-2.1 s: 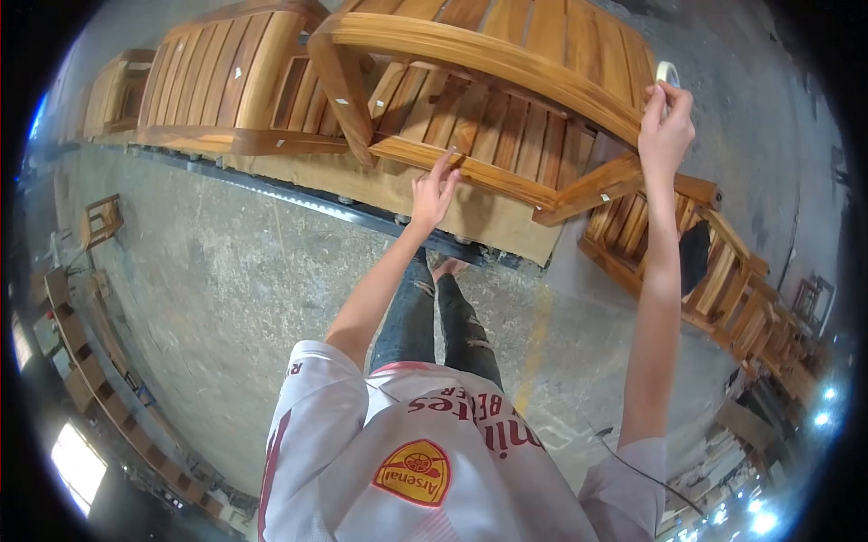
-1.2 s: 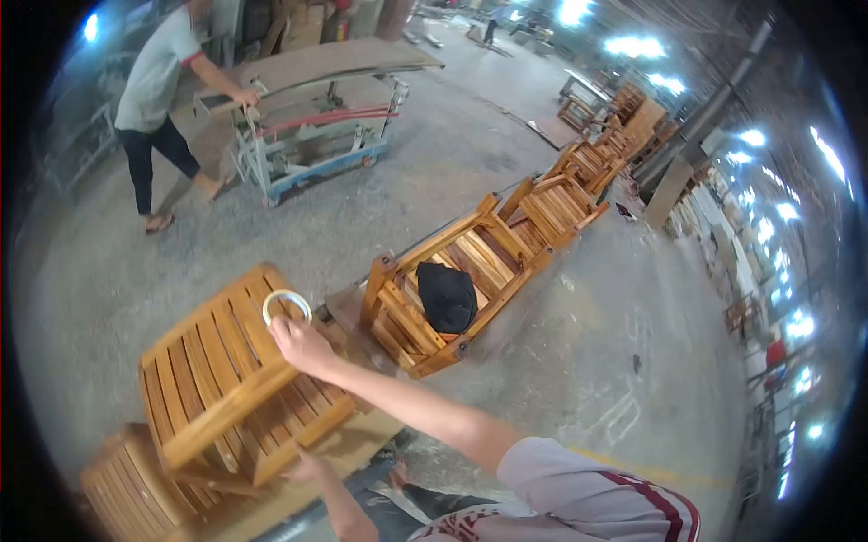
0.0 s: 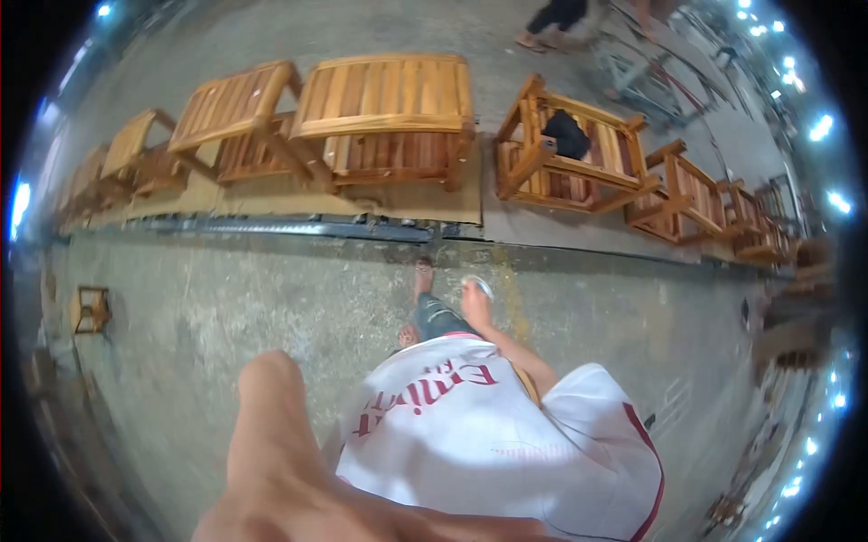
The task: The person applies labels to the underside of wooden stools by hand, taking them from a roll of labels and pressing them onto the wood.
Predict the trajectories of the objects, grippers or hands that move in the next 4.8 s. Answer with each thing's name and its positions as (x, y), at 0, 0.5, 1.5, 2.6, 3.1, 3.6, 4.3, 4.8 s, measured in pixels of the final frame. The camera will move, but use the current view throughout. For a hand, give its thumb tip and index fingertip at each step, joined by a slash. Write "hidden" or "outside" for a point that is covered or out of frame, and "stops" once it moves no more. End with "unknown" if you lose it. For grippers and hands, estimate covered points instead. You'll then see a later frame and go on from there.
white roll of label tape: (481, 287) (547, 337) (761, 171) (722, 99) (734, 119) (722, 132) (713, 146) (711, 149)
right hand: (465, 289)/(467, 286) (532, 335)/(534, 328) (760, 184)/(756, 168) (725, 110)/(720, 100) (736, 129)/(732, 118) (724, 139)/(719, 130) (715, 152)/(711, 144) (713, 155)/(708, 147)

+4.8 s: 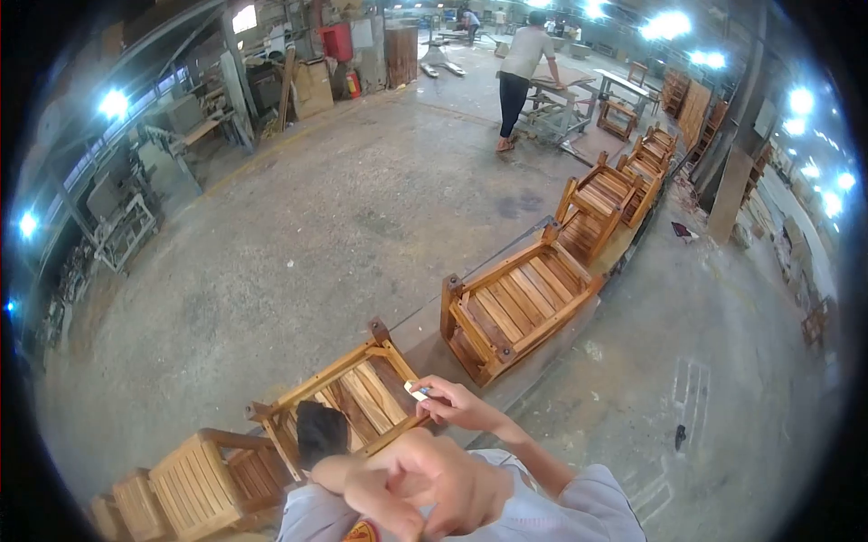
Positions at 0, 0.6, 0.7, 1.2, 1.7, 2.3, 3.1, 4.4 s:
white roll of label tape: (419, 392) (414, 392) (414, 392) (427, 359) (430, 370) (427, 372) stops
black cloth: (321, 432) (321, 432) (321, 432) (321, 432) (320, 434) (306, 424) (300, 423) (392, 385)
left hand: (403, 534)/(412, 533) outside outside (351, 371)/(365, 357) (362, 437)/(334, 419) (313, 427)/(293, 427) (305, 426)/(288, 425) (390, 398)/(382, 375)
right hand: (424, 404)/(413, 392) (419, 404)/(408, 392) (418, 403)/(407, 391) (420, 373)/(416, 361) (419, 377)/(417, 367) (415, 380)/(414, 372) (416, 378)/(416, 369) (414, 388)/(419, 366)

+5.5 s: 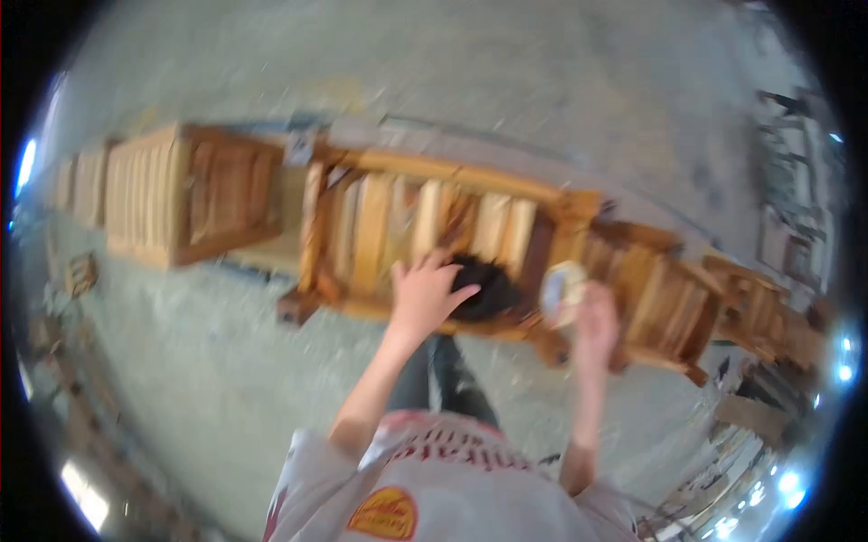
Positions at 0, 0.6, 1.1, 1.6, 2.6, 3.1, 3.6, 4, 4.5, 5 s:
white roll of label tape: (563, 294) (509, 320) (509, 310) (514, 296) (532, 281) (523, 285) (508, 286) (513, 285) (535, 294) (584, 304)
left hand: (474, 289)/(458, 270) (495, 319)/(496, 306) (501, 319)/(501, 312) (505, 309)/(499, 304) (409, 192)/(408, 186) (425, 179)/(422, 174) (434, 181)/(427, 177) (426, 177)/(403, 185) (429, 178)/(410, 181) (429, 175)/(412, 176)
right hand: (581, 303)/(584, 287) (498, 337)/(517, 288) (501, 323)/(514, 296) (506, 312)/(513, 310) (531, 305)/(528, 305) (519, 303)/(519, 303) (501, 306)/(502, 302) (504, 304)/(507, 299) (524, 315)/(528, 309) (571, 320)/(573, 316)

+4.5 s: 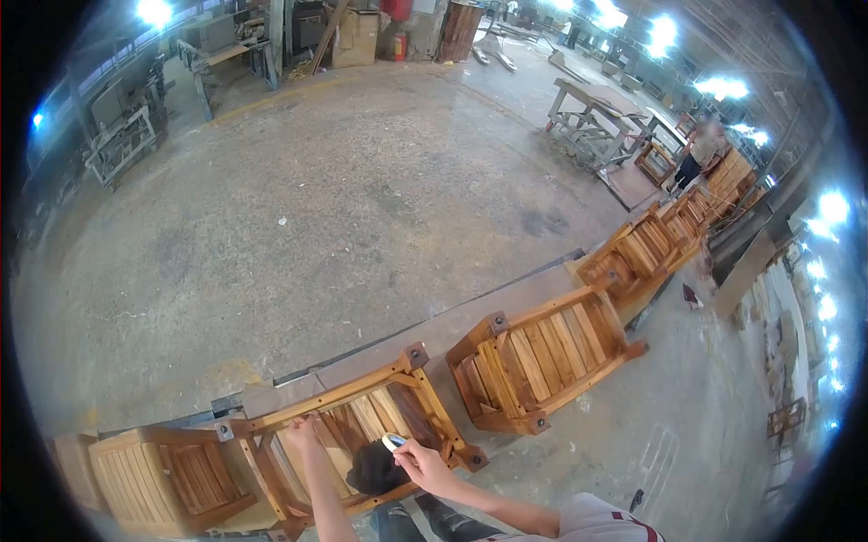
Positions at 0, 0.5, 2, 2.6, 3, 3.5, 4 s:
white roll of label tape: (395, 442) (431, 424) (469, 413) (458, 413) (452, 423) (484, 414) outside
black cloth: (377, 467) (377, 467) (344, 429) (317, 465) (351, 473) (459, 478) outside
left hand: (314, 413)/(303, 422) (312, 412)/(302, 418) (357, 438)/(348, 442) (315, 481)/(305, 479) (369, 481)/(359, 484) (468, 489)/(455, 494) outside
right hand: (397, 457)/(399, 452) (431, 439)/(432, 435) (461, 428)/(465, 425) (456, 428)/(457, 426) (455, 426)/(455, 424) (486, 432)/(484, 430) outside

